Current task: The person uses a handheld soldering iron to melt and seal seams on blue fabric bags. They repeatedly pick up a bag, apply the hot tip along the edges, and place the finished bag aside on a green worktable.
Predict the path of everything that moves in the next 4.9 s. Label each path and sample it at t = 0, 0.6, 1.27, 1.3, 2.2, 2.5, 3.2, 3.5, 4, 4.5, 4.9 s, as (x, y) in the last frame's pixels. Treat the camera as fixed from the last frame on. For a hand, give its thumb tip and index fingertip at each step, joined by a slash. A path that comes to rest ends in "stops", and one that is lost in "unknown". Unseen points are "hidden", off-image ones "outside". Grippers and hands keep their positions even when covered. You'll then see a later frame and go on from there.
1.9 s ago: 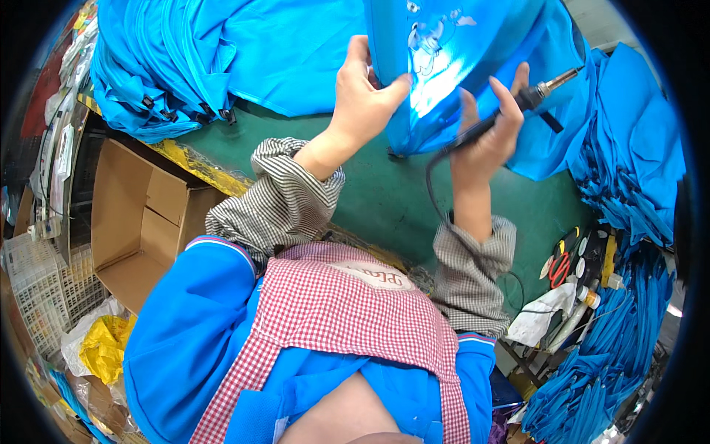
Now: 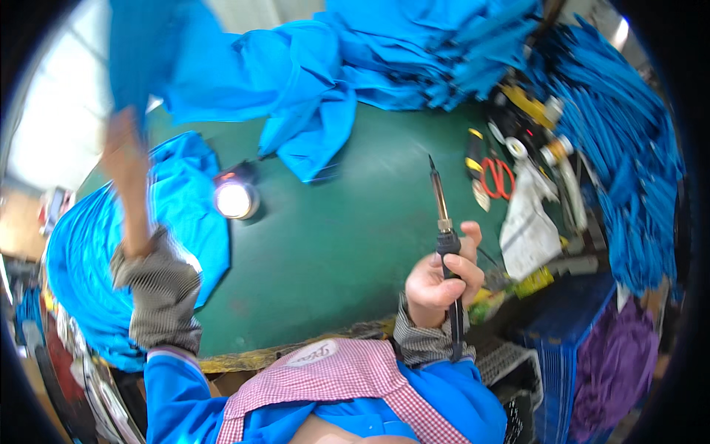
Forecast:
black soldering iron: (448, 246) (403, 226) (322, 231) (321, 231) (268, 223) (243, 192) (233, 173) (244, 155) (251, 169) (242, 173) (245, 179)
blue fabric bag: (172, 55) (280, 86) stops
blue fabric bag: (183, 211) (183, 211) (183, 211) (183, 211) (182, 174) (173, 162) (173, 161) (207, 148) (249, 152) (177, 156) (245, 165)
left hand: (141, 128)/(132, 111) (274, 179)/(267, 153) (144, 320)/(157, 304) (139, 312)/(151, 296) (220, 247)/(210, 239) (228, 235)/(223, 218) (219, 231)/(227, 222) (243, 235)/(238, 225) (250, 232)/(244, 218) (233, 228)/(235, 215) (250, 227)/(241, 213)
right hand: (454, 282)/(445, 259) (417, 244)/(406, 229) (339, 241)/(333, 229) (338, 242)/(331, 231) (257, 251)/(251, 241) (219, 233)/(230, 219) (214, 209)/(216, 198) (226, 196)/(222, 184) (223, 200)/(238, 181) (214, 216)/(224, 199) (229, 211)/(235, 192)

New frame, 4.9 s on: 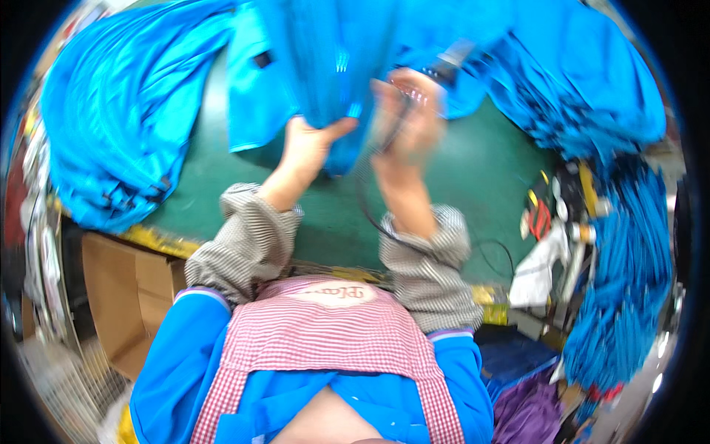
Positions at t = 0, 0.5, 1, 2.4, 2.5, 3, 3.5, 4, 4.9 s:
black soldering iron: (433, 80) (378, 184) (395, 144) (401, 115) (403, 115) (389, 180) (365, 179) (608, 173) outside
blue fabric bag: (327, 61) (340, 66) (345, 66) (357, 51) (360, 53) (356, 54) (353, 46) (374, 10) (360, 40)
left hand: (355, 121)/(345, 102) (356, 120)/(349, 103) (339, 100)/(323, 77) (330, 117)/(332, 96) (341, 115)/(337, 95) (350, 113)/(339, 88) (346, 116)/(339, 89) unknown
right hand: (383, 94)/(409, 82) (378, 192)/(371, 187) (370, 133)/(395, 111) (352, 126)/(386, 105) (352, 126)/(385, 105) (391, 206)/(388, 186) (367, 186)/(362, 176) (489, 71)/(519, 48) (347, 19)/(336, 5)

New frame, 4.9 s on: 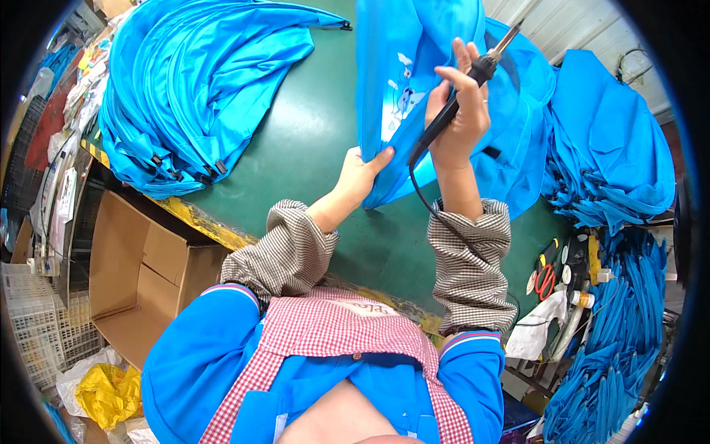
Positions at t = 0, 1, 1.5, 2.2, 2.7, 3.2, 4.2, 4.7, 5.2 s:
black soldering iron: (477, 75) (428, 209) (415, 205) (491, 149) (409, 200) (503, 248) (530, 263) (506, 226) (497, 235)
blue fabric bag: (433, 94) (436, 110) (438, 110) (425, 103) (460, 98) (488, 102) (484, 65) stops
blue fabric bag: (227, 83) (227, 83) (227, 83) (227, 83) (227, 83) (227, 83) (227, 83) (223, 71) (213, 57)
left hand: (392, 151)/(386, 137) (408, 160)/(404, 147) (408, 160)/(404, 146) (375, 141)/(373, 124) (405, 131)/(400, 119) (441, 176)/(439, 154) (424, 123)/(434, 97) (205, 125)/(184, 123) (193, 75)/(226, 83)
right hand: (441, 81)/(439, 69) (423, 220)/(427, 212) (410, 210)/(409, 208) (457, 147)/(474, 138) (408, 211)/(405, 203) (510, 288)/(507, 261) (539, 290)/(536, 266) (525, 251)/(514, 230) (515, 256)/(506, 235)

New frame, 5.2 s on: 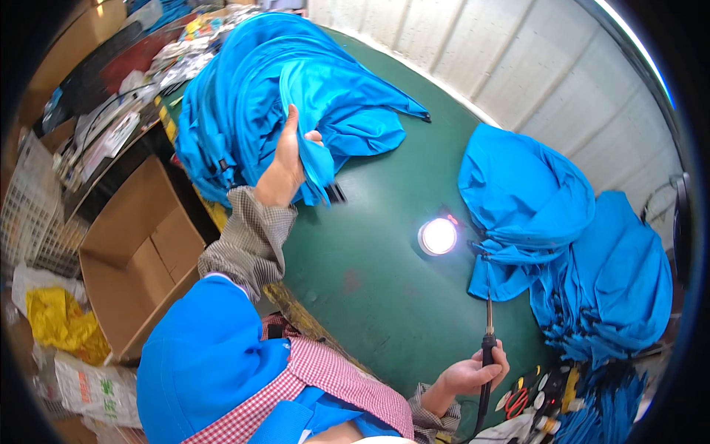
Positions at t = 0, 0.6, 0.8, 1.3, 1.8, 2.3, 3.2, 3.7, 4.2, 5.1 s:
black soldering iron: (488, 346) (508, 262) (504, 256) (515, 276) (437, 303) (451, 289) (485, 317) (434, 314) (517, 281) (539, 238)
blue fabric bag: (327, 117) (479, 197) (471, 208) (471, 218) (468, 224) (479, 233) (481, 241) (479, 243) (507, 239) (516, 246)
left hand: (289, 111)/(314, 135) (438, 251)/(434, 231) (434, 270)/(438, 253) (441, 268)/(441, 252) (442, 257)/(441, 247) (447, 247)/(446, 228) (447, 270)/(452, 245) (446, 271)/(452, 246) (411, 312)/(427, 296) (472, 231)/(464, 172)
right hand: (498, 367)/(496, 348) (468, 239)/(488, 251) (466, 242)/(488, 252) (483, 263)/(504, 263) (433, 308)/(432, 304) (434, 273)/(471, 271) (451, 305)/(478, 300) (430, 320)/(430, 313) (485, 271)/(488, 275) (506, 236)/(520, 223)

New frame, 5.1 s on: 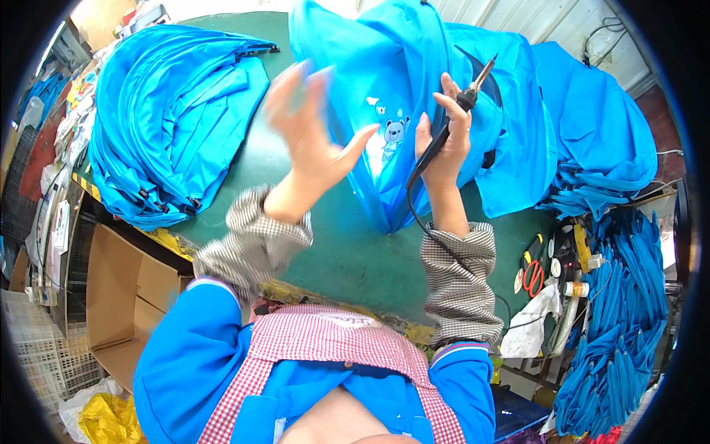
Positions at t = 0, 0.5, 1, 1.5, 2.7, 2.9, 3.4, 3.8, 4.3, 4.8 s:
black soldering iron: (464, 103) (420, 92) (398, 228) (388, 220) (378, 221) (369, 211) (507, 270) (517, 286) (498, 232) (448, 211)
blue fabric bag: (405, 111) (395, 119) (408, 126) (401, 131) (421, 119) (423, 120) (453, 110) (478, 44) (455, 83) (455, 83)
left hand: (384, 126)/(340, 73) (371, 174)/(370, 166) (374, 175)/(372, 166) (368, 170)/(364, 157) (370, 161)/(366, 148) (373, 164)/(368, 149) (400, 169)/(390, 164) (477, 83)/(460, 76) (353, 146)/(359, 120) (168, 161)/(154, 159)
right hand: (427, 116)/(433, 96) (384, 106)/(389, 95) (395, 239)/(395, 227) (389, 230)/(388, 224) (381, 232)/(379, 224) (369, 222)/(370, 217) (514, 303)/(510, 282) (524, 312)/(516, 298) (490, 249)/(495, 234) (462, 226)/(455, 213)

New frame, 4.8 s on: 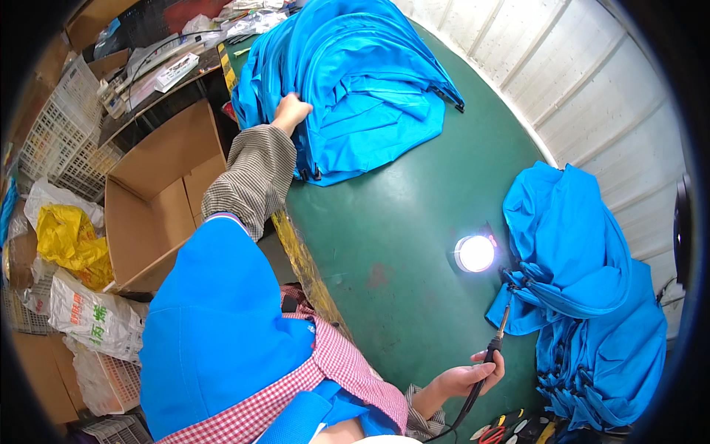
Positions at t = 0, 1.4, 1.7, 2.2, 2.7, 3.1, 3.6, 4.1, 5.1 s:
black soldering iron: (494, 349) (537, 304) (539, 291) (482, 337) (460, 325) (469, 311) (478, 314) (491, 317) (453, 316)
blue fabric bag: (366, 100) (515, 235) (504, 236) (497, 248) (496, 256) (508, 267) (508, 263) (514, 268) (517, 266)
left hand: (313, 114)/(301, 101) (469, 273)/(470, 255) (470, 277)/(473, 265) (469, 286)/(473, 269) (471, 288)/(475, 267) (481, 268)/(486, 255) (478, 276)/(487, 248) (477, 290)/(488, 261) (472, 283)/(483, 251)
right hand: (494, 367)/(496, 353) (511, 275)/(527, 289) (506, 266)/(526, 280) (472, 342)/(480, 336) (454, 330)/(455, 327) (458, 285)/(490, 297) (469, 290)/(488, 300) (474, 293)/(499, 305) (448, 327)/(453, 321)

